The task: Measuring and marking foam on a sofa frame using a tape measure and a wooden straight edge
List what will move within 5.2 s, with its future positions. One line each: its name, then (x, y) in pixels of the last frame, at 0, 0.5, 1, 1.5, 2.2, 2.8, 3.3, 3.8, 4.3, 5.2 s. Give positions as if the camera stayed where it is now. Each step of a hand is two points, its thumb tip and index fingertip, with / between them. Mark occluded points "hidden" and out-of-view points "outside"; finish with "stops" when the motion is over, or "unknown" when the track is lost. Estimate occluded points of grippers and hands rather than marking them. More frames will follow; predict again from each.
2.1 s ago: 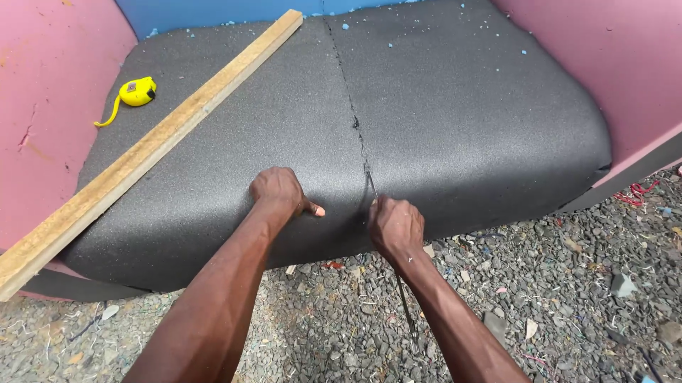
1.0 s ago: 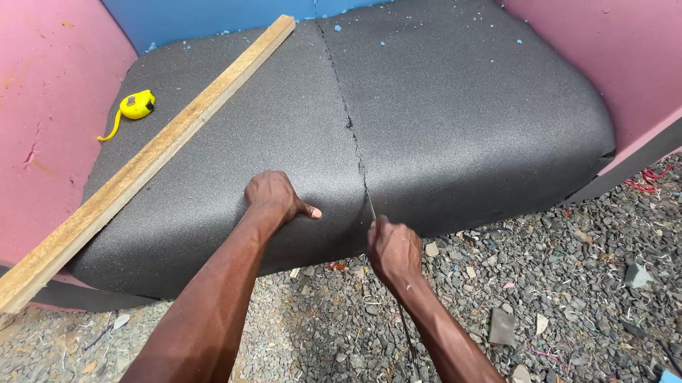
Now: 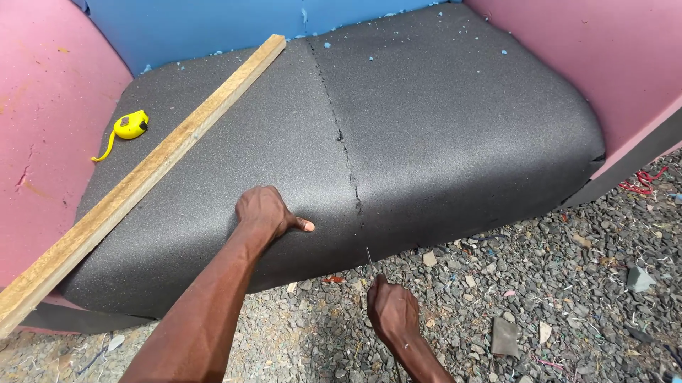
long thin metal cutting blade: (374, 272) (370, 268) (366, 246) (365, 252) (370, 274) (371, 283) (372, 281) (372, 285) stops
left hand: (317, 226)/(277, 220) (316, 227)/(275, 220) (306, 218)/(274, 216) (306, 219)/(274, 216) (316, 227)/(271, 218) stops
right hand: (379, 278)/(377, 306) (379, 273)/(371, 299) (369, 263)/(368, 264) (367, 267)/(363, 275) (374, 276)/(370, 306) (374, 284)/(370, 317) (377, 283)/(371, 316) (374, 291)/(369, 316) (376, 290)/(370, 321) (373, 287)/(368, 315)

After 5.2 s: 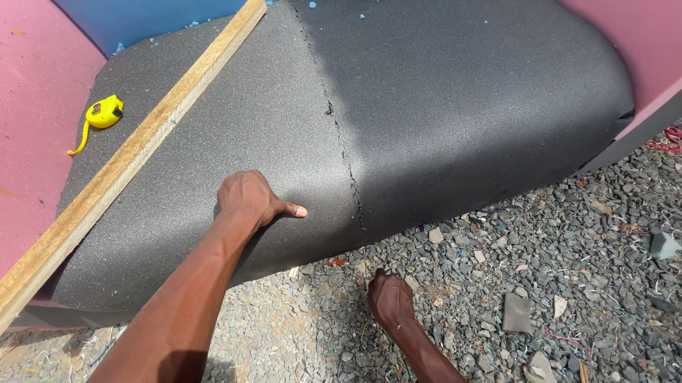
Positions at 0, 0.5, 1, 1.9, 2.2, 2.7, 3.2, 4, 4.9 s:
long thin metal cutting blade: (373, 270) (374, 270) (370, 252) (379, 270) (375, 268) (372, 247) (365, 220) (364, 226) (366, 244)
left hand: (309, 212)/(262, 207) (309, 213)/(263, 209) (308, 212)/(260, 204) (305, 211)/(259, 212) (305, 212)/(262, 204) (359, 198)/(331, 180) (345, 196)/(338, 184) (344, 197)/(337, 184) (350, 197)/(339, 188)
right hand: (377, 270)/(372, 299) (380, 274)/(373, 300) (370, 265)/(369, 269) (382, 277)/(377, 293) (378, 277)/(373, 293) (379, 260)/(373, 257) (369, 235)/(369, 236) (366, 242)/(369, 240) (369, 261)/(370, 254)

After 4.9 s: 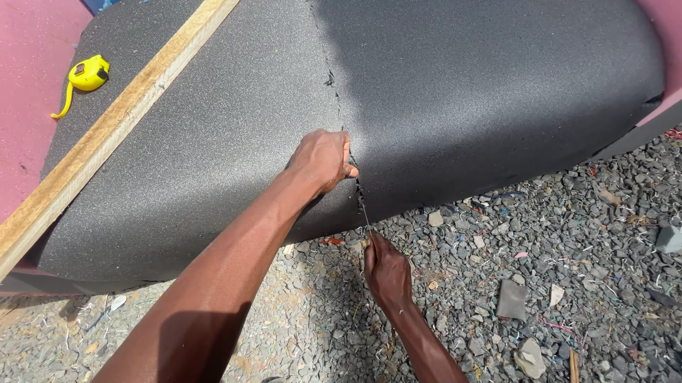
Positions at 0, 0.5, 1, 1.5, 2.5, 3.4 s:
long thin metal cutting blade: (369, 227) (367, 237) (368, 252) (366, 282) (366, 269) (364, 273)
left hand: (354, 178)/(343, 168) (346, 169)/(338, 168) (362, 166)/(337, 162) (352, 174)/(340, 167) (357, 174)/(345, 165) (352, 167)/(342, 161)
right hand: (371, 245)/(372, 237) (374, 251)/(369, 244) (370, 257)/(365, 263) (369, 247)/(354, 247) (361, 236)/(356, 234) (361, 246)/(357, 237)

